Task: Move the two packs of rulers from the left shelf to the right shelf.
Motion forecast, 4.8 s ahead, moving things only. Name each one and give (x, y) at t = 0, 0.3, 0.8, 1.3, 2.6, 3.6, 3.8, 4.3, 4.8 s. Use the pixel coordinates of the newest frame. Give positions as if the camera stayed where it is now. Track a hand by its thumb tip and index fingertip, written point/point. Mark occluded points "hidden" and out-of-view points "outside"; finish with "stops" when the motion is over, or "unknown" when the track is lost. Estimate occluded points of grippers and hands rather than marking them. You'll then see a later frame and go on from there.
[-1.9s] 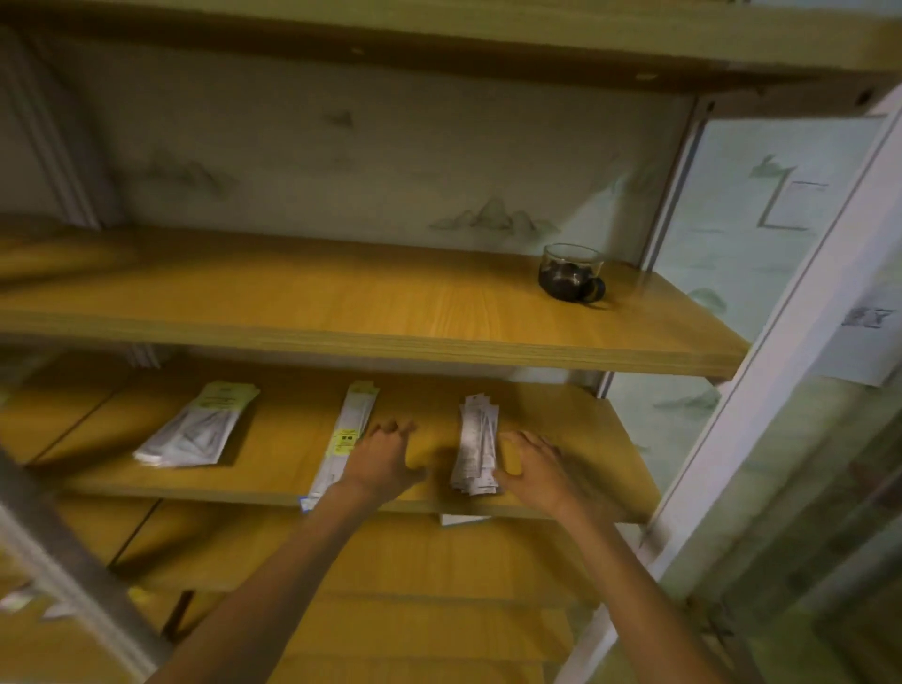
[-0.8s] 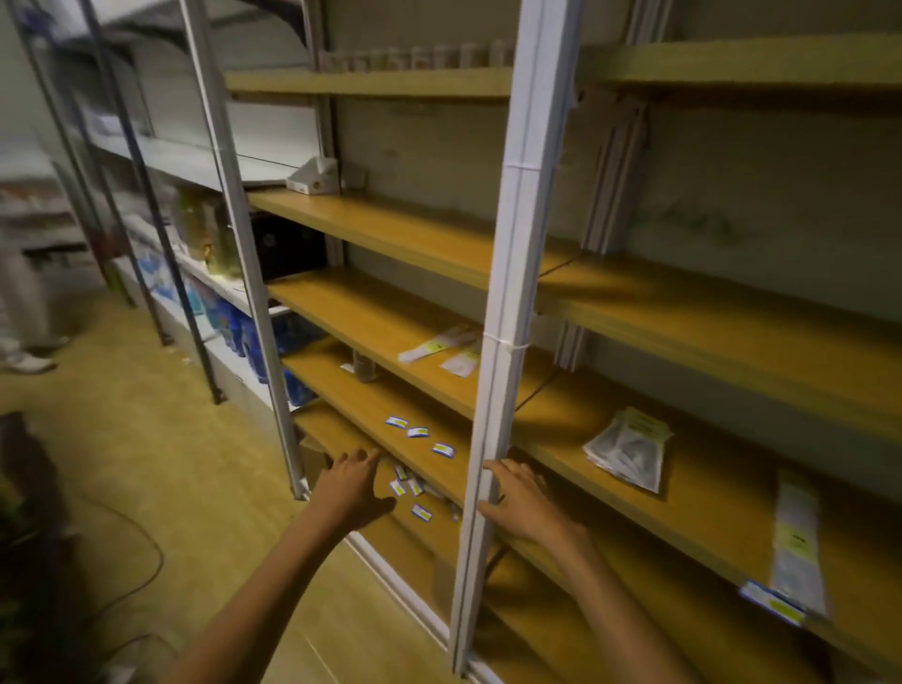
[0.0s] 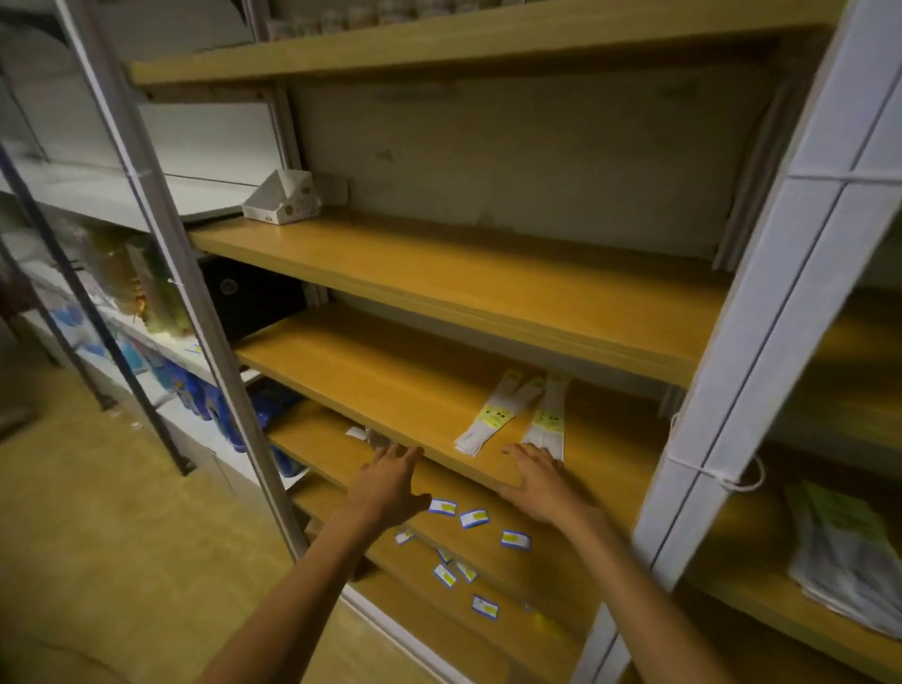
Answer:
ruler pack with yellow label: (492, 415) (492, 415) (497, 403) (489, 406) (479, 399) (506, 438) (529, 458) (639, 646) outside
ruler pack with yellow label: (547, 420) (547, 420) (550, 421) (550, 422) (552, 428) (570, 474) (596, 521) outside outside
left hand: (433, 496)/(422, 441) (463, 445)/(456, 404) (488, 437)/(486, 407) (457, 433)/(466, 402) (454, 417)/(461, 383) (467, 473)/(486, 427) (485, 502)/(505, 451) outside/(605, 650) outside
right hand: (497, 480)/(503, 443) (511, 440)/(526, 412) (532, 438)/(555, 418) (533, 449)/(557, 431) (533, 453)/(551, 459) (554, 533)/(577, 497) (585, 605)/(609, 560) outside outside

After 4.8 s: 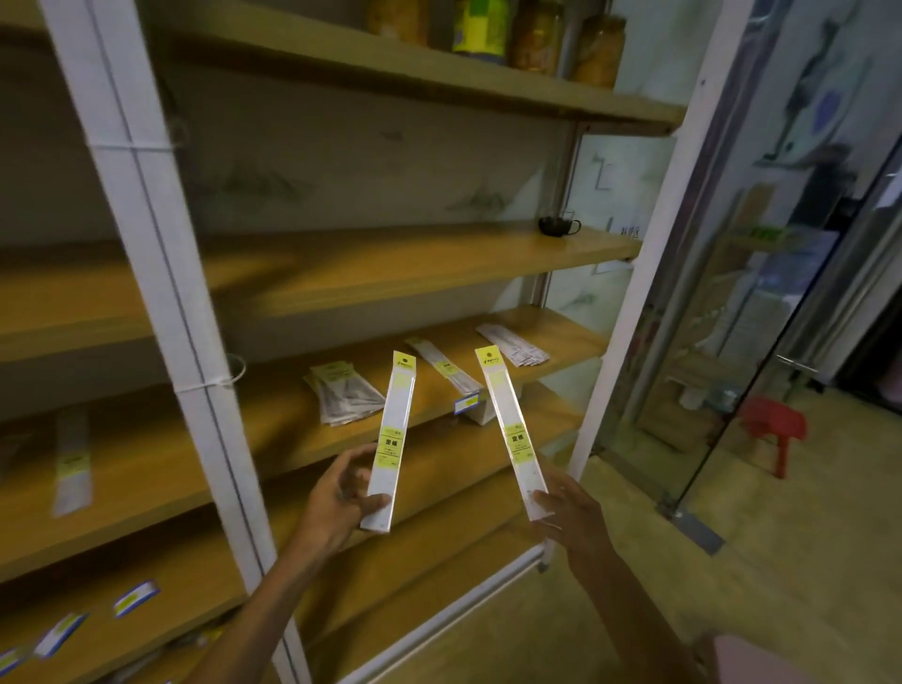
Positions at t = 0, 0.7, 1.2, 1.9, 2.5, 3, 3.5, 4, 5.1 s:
ruler pack with yellow label: (390, 443) (393, 363) (390, 358) (441, 355) (449, 365) (449, 365) (449, 365) hidden hidden
ruler pack with yellow label: (514, 433) (482, 345) (452, 355) (465, 357) hidden hidden hidden hidden hidden
left hand: (389, 499)/(378, 449) (401, 389)/(389, 353) (406, 381)/(392, 348) (459, 369)/(438, 351) (454, 374)/(428, 359) (387, 430)/(352, 400) (196, 608)/(129, 571) outside outside
right hand: (523, 489)/(530, 488) (497, 378)/(498, 366) (470, 373)/(466, 366) (490, 350)/(487, 347) (493, 350)/(487, 345) (414, 391)/(397, 374) (255, 531)/(223, 502) (73, 570)/(59, 531) (47, 481)/(70, 450)

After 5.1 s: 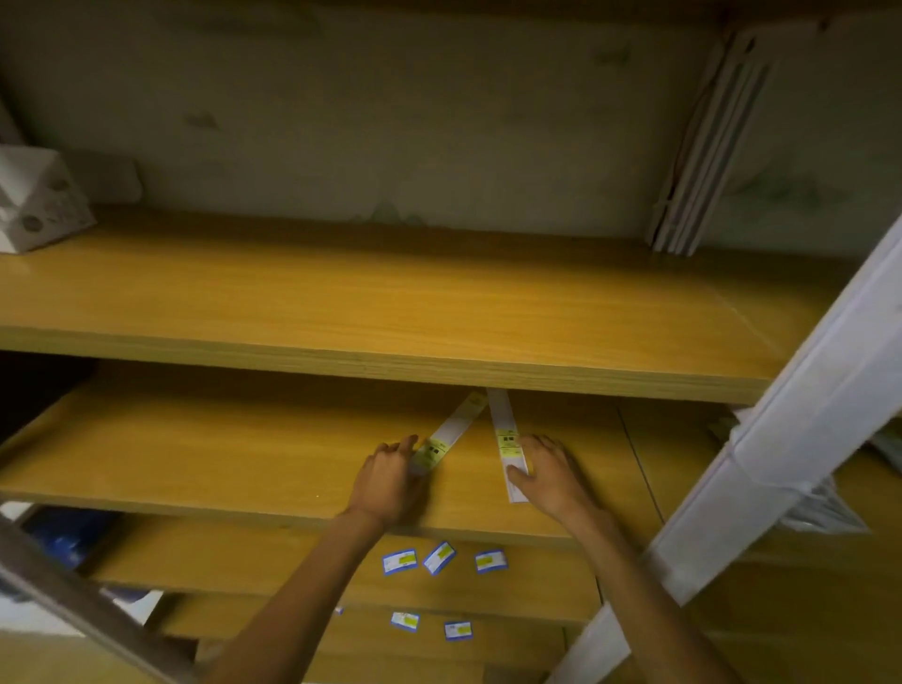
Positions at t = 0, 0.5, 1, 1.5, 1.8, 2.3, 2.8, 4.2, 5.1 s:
ruler pack with yellow label: (443, 440) (434, 446) (395, 436) (390, 441) (388, 447) (441, 481) (645, 634) outside outside
ruler pack with yellow label: (507, 444) (504, 441) (503, 440) (507, 448) (500, 450) (549, 492) outside outside outside
left hand: (421, 478)/(414, 434) (416, 480)/(418, 455) (397, 474)/(385, 445) (390, 482)/(380, 447) (386, 490)/(377, 456) (438, 542)/(423, 502) outside/(615, 676) outside outside
right hand: (509, 464)/(518, 435) (513, 481)/(527, 458) (509, 472)/(527, 459) (509, 488)/(528, 482) (513, 494)/(526, 475) (565, 557)/(567, 506) outside outside outside

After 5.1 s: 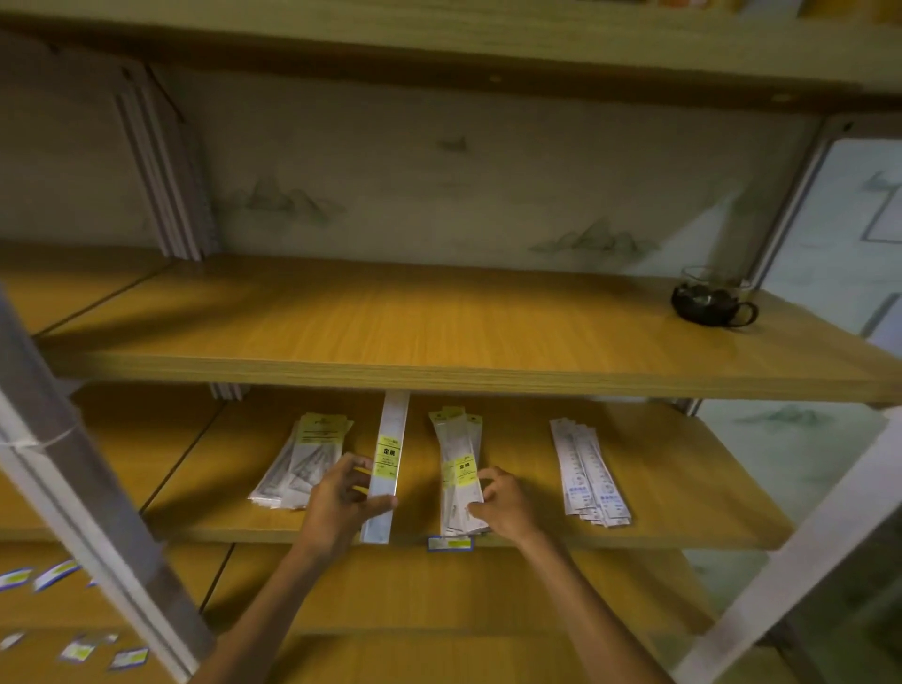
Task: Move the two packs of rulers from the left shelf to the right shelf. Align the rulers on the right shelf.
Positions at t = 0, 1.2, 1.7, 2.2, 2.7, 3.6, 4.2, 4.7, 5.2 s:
ruler pack with yellow label: (386, 460) (459, 466) stops
stack of white rulers: (589, 472) (589, 472) (589, 472) (589, 472) (584, 468) (591, 474) (585, 467) (595, 441) (608, 437)
left hand: (395, 506)/(375, 476) (473, 488)/(452, 469) (499, 483)/(475, 436) (553, 522)/(538, 467) (560, 498)/(538, 449) (543, 490)/(526, 446) (572, 494)/(552, 457) (612, 462)/(613, 454) (616, 462)/(609, 435)
right hand: (468, 509)/(475, 479) (539, 483)/(537, 452) (558, 486)/(552, 455) (611, 524)/(617, 485) (568, 480)/(601, 457) (585, 503)/(607, 485) (591, 488)/(600, 469) (591, 470)/(591, 454) (606, 468)/(609, 447)

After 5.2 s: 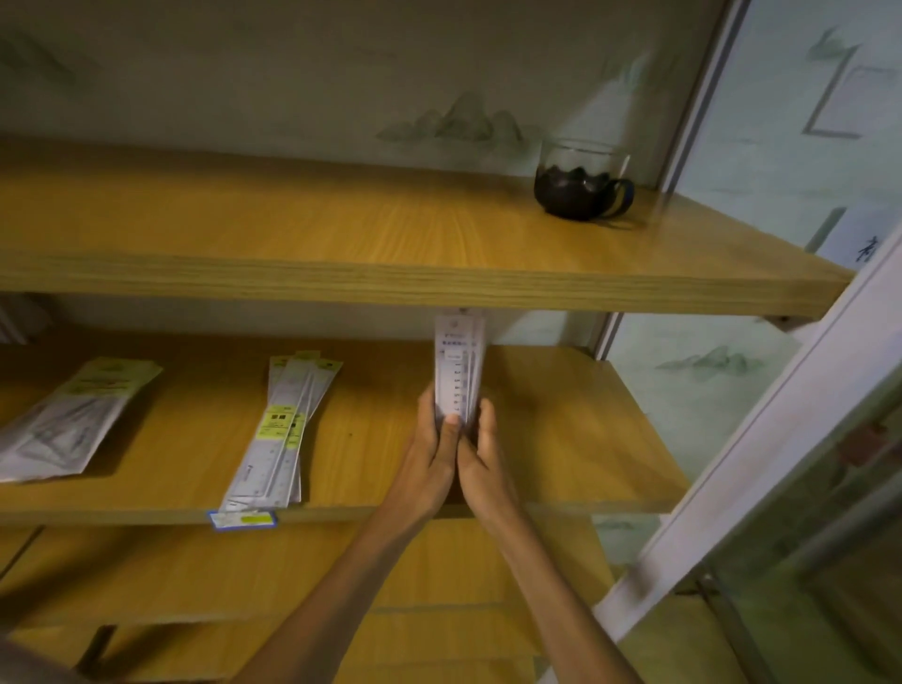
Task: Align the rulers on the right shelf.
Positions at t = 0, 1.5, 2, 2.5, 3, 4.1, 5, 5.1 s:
stack of yellow-labelled ruler packs: (280, 430) (280, 430) (280, 430) (280, 430) (280, 430) (273, 422) (275, 422) (256, 418)
stack of white rulers: (457, 381) (450, 409) (458, 412) (461, 410) (459, 419) stops
left hand: (458, 412)/(457, 377) (449, 430)/(457, 437) (449, 425)/(460, 434) (451, 426)/(451, 425) (293, 428)/(280, 372) (122, 443)/(130, 383) (185, 442)/(190, 397) (203, 423)/(209, 399)
right hand: (453, 420)/(459, 393) (459, 436)/(460, 410) (465, 437)/(467, 417) (462, 440)/(473, 410) (365, 426)/(386, 389) (229, 469)/(277, 445) (240, 456)/(276, 428) (230, 450)/(260, 426)

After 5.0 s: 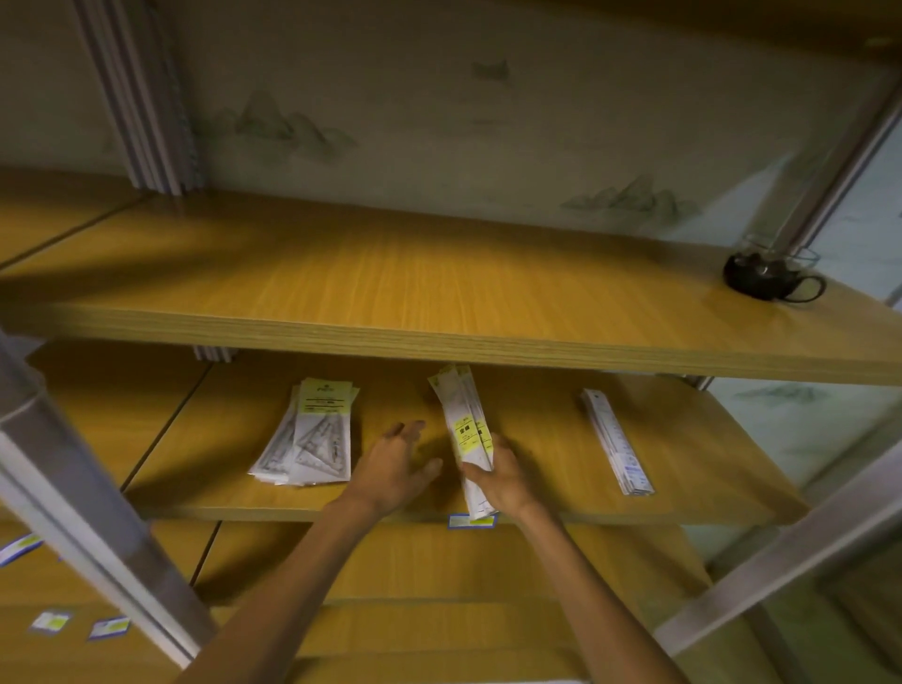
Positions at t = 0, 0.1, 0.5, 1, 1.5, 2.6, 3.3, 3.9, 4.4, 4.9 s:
stack of yellow-labelled ruler packs: (469, 439) (467, 436) (475, 425) (489, 414) (484, 417) (489, 421) (479, 418) (477, 426) stops
left hand: (442, 458)/(425, 419) (458, 444)/(441, 422) (478, 441)/(480, 435) (494, 432)/(492, 399) (488, 438)/(484, 398) (486, 448)/(472, 394) (477, 447)/(479, 409) (471, 450)/(479, 456) (470, 447)/(477, 429) (457, 438)/(446, 403)
right hand: (460, 468)/(473, 444) (455, 463)/(465, 443) (469, 447)/(488, 420) (484, 442)/(490, 411) (477, 452)/(483, 413) (468, 462)/(500, 405) (485, 436)/(479, 414) (479, 441)/(470, 449) (480, 445)/(473, 437) (482, 440)/(490, 420)

